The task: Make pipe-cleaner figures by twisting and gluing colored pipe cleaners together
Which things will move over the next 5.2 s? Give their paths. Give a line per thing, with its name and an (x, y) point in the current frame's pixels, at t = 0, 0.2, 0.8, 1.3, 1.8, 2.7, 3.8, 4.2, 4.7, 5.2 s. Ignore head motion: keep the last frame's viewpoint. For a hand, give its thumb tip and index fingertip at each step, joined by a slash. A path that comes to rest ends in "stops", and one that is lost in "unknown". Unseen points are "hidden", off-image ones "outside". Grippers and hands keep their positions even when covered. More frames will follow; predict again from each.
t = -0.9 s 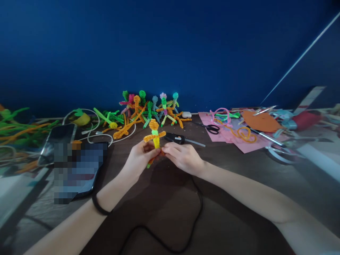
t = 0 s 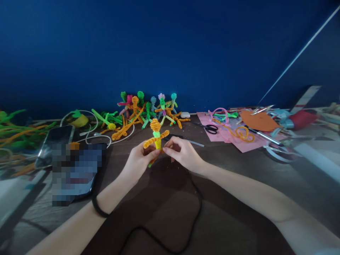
orange and yellow pipe-cleaner figure: (158, 142) (158, 144) (158, 145) (159, 146) (163, 156) (156, 143) (159, 147) (156, 145) (160, 146) (161, 146)
left hand: (162, 150)/(158, 150) (161, 151)/(157, 149) (157, 152)/(157, 149) (157, 153)/(158, 152) (158, 156)/(162, 157) (163, 150)/(160, 150) (162, 155)/(162, 153) (160, 151)/(158, 150) (164, 154)/(159, 155) (165, 154)/(162, 155)
right hand: (163, 149)/(167, 151) (162, 150)/(164, 149) (160, 151)/(163, 153) (160, 151)/(163, 153) (164, 155)/(166, 153) (161, 151)/(165, 152) (161, 157)/(161, 160) (163, 151)/(163, 153) (166, 152)/(166, 157) (168, 152)/(170, 157)

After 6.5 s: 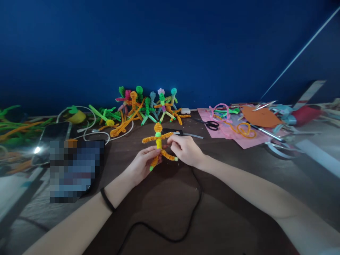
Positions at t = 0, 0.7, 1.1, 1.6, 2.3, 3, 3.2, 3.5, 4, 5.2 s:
right hand: (173, 144)/(169, 148) (172, 149)/(169, 152) (169, 148)/(169, 150) (172, 145)/(170, 148) (170, 148)/(171, 152) (169, 147)/(169, 150) stops

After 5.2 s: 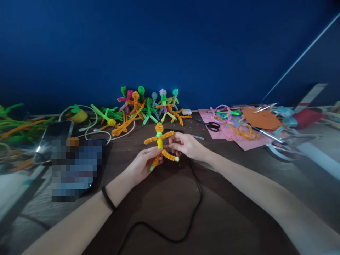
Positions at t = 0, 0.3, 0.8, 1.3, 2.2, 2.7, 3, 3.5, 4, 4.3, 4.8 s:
orange and yellow pipe-cleaner figure: (160, 143) (159, 142) (162, 144) (161, 142) (162, 142) (159, 139) (158, 138) (156, 136) (147, 100) (140, 107) (140, 106)
left hand: (163, 150)/(167, 148) (161, 150)/(165, 146) (167, 153)/(169, 151) (165, 151)/(166, 149) (167, 155)/(169, 145) (165, 150)/(165, 142) (164, 150)/(164, 144) (158, 145)/(162, 139) (151, 146)/(157, 140) (147, 143)/(154, 139) (148, 143)/(154, 139)
right hand: (169, 146)/(171, 145) (170, 141)/(172, 140) (173, 147)/(169, 148) (174, 141)/(171, 142) (172, 143)/(168, 145) (175, 134)/(180, 145) (168, 142)/(170, 150) (162, 149)/(161, 151) (149, 110)/(150, 112) (144, 116)/(143, 117) (143, 115)/(145, 115)

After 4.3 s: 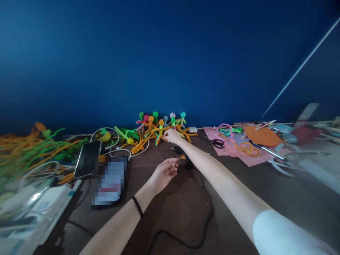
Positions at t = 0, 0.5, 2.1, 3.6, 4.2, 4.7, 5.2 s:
pair of pink pipe cleaners: (225, 132) (225, 132) (232, 129) (169, 149) (174, 170) (179, 175) (187, 184)
left hand: (174, 163)/(177, 160) (174, 163)/(178, 160) (178, 163)/(173, 167) (167, 137)/(170, 138) (184, 146)/(185, 150) (192, 153)/(196, 161) (196, 171)/(205, 183)
right hand: (164, 139)/(163, 139) (164, 138)/(164, 138) (232, 138)/(230, 138) (185, 159)/(180, 163) (191, 157)/(186, 158) (191, 148)/(192, 149) (193, 153)/(193, 152)

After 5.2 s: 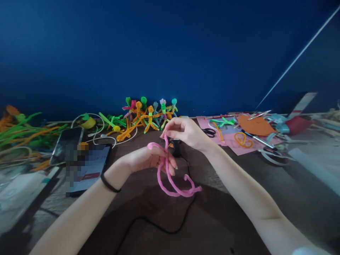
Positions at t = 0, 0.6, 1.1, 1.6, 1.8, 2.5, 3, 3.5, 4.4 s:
pair of pink pipe cleaners: (164, 171) (157, 182) (160, 178) (162, 165) (157, 166) (151, 169) (148, 165) (149, 166) (148, 159)
left hand: (169, 156)/(177, 168) (171, 166)/(164, 174) (173, 157)/(179, 164) (166, 135)/(178, 138) (166, 136)/(174, 141) (168, 137)/(162, 151) (167, 138)/(156, 152) (169, 141)/(157, 154) (168, 143)/(154, 153)
right hand: (164, 134)/(166, 133) (161, 144)/(167, 143) (163, 141)/(168, 139) (164, 134)/(170, 132) (165, 135)/(169, 132) (167, 137)/(169, 134) (169, 139)/(167, 136) (170, 140)/(175, 137) (169, 137)/(166, 137)

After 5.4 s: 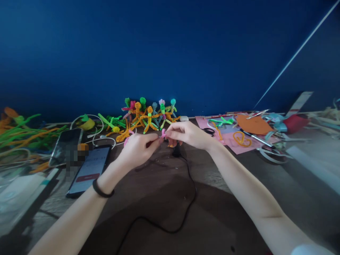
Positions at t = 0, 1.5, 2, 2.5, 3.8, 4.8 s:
pair of pink pipe cleaners: (146, 145) (146, 156) (144, 153) (166, 135) (151, 102) (142, 105)
left hand: (161, 140)/(152, 150) (164, 140)/(165, 151) (163, 140)/(167, 147) (163, 140)/(161, 151) (151, 131)/(153, 129) (147, 132)/(147, 132)
right hand: (166, 135)/(166, 140) (167, 139)/(165, 140) (175, 125)/(175, 129) (200, 100)/(199, 104) (189, 110)/(188, 113) (156, 151)/(156, 152)

